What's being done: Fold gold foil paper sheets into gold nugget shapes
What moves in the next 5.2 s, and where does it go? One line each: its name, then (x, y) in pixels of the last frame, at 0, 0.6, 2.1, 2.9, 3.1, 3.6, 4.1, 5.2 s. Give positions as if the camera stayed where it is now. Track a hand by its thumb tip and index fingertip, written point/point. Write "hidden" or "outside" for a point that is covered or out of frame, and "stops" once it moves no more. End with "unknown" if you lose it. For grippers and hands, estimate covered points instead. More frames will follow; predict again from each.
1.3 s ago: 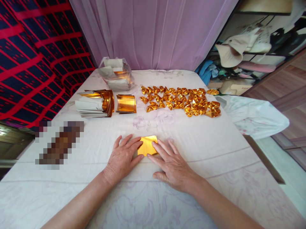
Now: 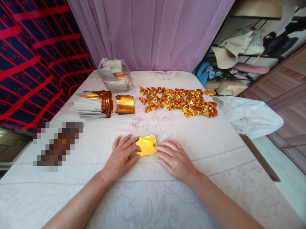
left hand: (137, 154)/(140, 152) (141, 158)/(140, 152) (137, 149)/(139, 151) stops
right hand: (160, 157)/(154, 155) (156, 153)/(153, 151) (156, 147)/(157, 150) (156, 146)/(157, 150) (156, 147)/(157, 150) (156, 147)/(158, 150) (156, 146)/(158, 150) (155, 148)/(152, 148)

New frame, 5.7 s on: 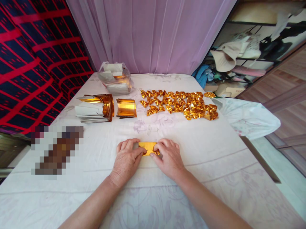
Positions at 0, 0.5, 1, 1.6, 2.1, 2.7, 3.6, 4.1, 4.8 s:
left hand: (140, 151)/(146, 152) (142, 153)/(146, 152) (148, 152)/(145, 151) (140, 152)/(141, 150) (140, 153)/(142, 150) (138, 152)/(141, 150) stops
right hand: (153, 153)/(155, 151) (161, 153)/(158, 151) (161, 153)/(158, 151) (159, 153)/(156, 150) (154, 164)/(152, 151) (156, 164)/(152, 150) (161, 165)/(158, 148) (157, 164)/(154, 149) (158, 160)/(156, 149)

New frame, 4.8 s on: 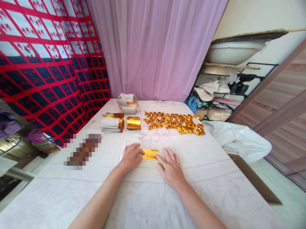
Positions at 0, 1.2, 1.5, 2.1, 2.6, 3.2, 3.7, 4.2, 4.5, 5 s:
gold foil paper sheet: (150, 154) (150, 153) (150, 154) (150, 158) (150, 159) (151, 160) (152, 160) (152, 160) (152, 158) (151, 154)
left hand: (140, 157)/(144, 155) (142, 159)/(143, 155) (143, 160)/(143, 157) (140, 160)/(141, 160) (142, 158)/(143, 158) (143, 159)/(144, 148) (149, 165)/(151, 164) (151, 170)/(151, 165) (150, 168)/(151, 164) (146, 163)/(152, 155)
right hand: (157, 164)/(156, 156) (161, 162)/(161, 153) (159, 160)/(158, 153) (159, 160)/(157, 158) (160, 159)/(157, 158) (160, 157)/(158, 155) (160, 158)/(157, 153) (166, 171)/(157, 162) (159, 163)/(158, 165) (158, 158)/(158, 161)

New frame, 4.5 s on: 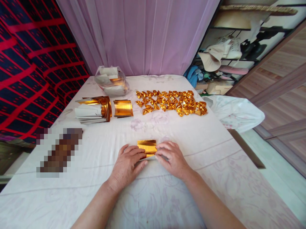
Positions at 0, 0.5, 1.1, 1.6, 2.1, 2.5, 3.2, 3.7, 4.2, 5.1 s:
left hand: (147, 162)/(147, 156) (141, 157)/(148, 147) (151, 165)/(152, 152) (153, 168)/(154, 156) stops
right hand: (156, 154)/(155, 156) (155, 149)/(155, 151) (155, 147)/(156, 150) (155, 147)/(156, 151) (155, 147)/(156, 150) (155, 147)/(156, 150) (155, 147)/(156, 150) (155, 147)/(156, 146) (154, 147)/(156, 148) (160, 155)/(156, 149)

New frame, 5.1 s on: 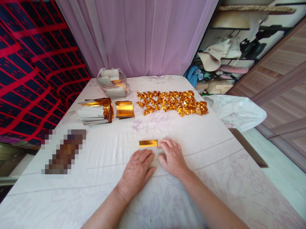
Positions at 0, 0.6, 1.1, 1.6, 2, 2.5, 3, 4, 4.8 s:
gold foil paper sheet: (148, 145) (148, 145) (148, 145) (148, 145) (148, 145) (149, 146) (149, 148) (152, 149) (153, 151)
left hand: (153, 167)/(155, 155) (152, 167)/(155, 156) (145, 168)/(147, 157) (139, 168)/(143, 158) (140, 168)/(143, 157) (139, 166)/(142, 158) (138, 156)/(138, 156) (141, 158)/(147, 156) (145, 163)/(147, 159)
right hand: (162, 154)/(158, 149) (158, 153)/(157, 148) (159, 153)/(157, 148) (160, 152)/(158, 148) (149, 167)/(144, 156) (162, 162)/(158, 154) (163, 149)/(159, 149) (164, 143)/(158, 141) (167, 146)/(161, 147)

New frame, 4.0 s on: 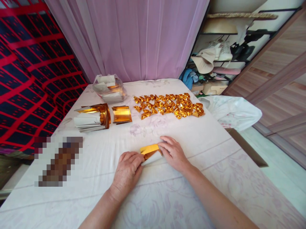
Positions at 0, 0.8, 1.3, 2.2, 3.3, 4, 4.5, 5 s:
left hand: (139, 164)/(145, 162) (144, 169)/(146, 165) (149, 167)/(148, 168) (143, 159)/(146, 159) (151, 171)/(152, 161) (150, 170)/(150, 162) (144, 169)/(146, 164) (144, 163)/(145, 163)
right hand: (162, 147)/(156, 146) (165, 150)/(159, 152) (162, 149)/(160, 147) (158, 155)/(153, 152) (159, 151)/(158, 150) (162, 162)/(154, 157) (160, 162)/(154, 159) (156, 158)/(156, 159)

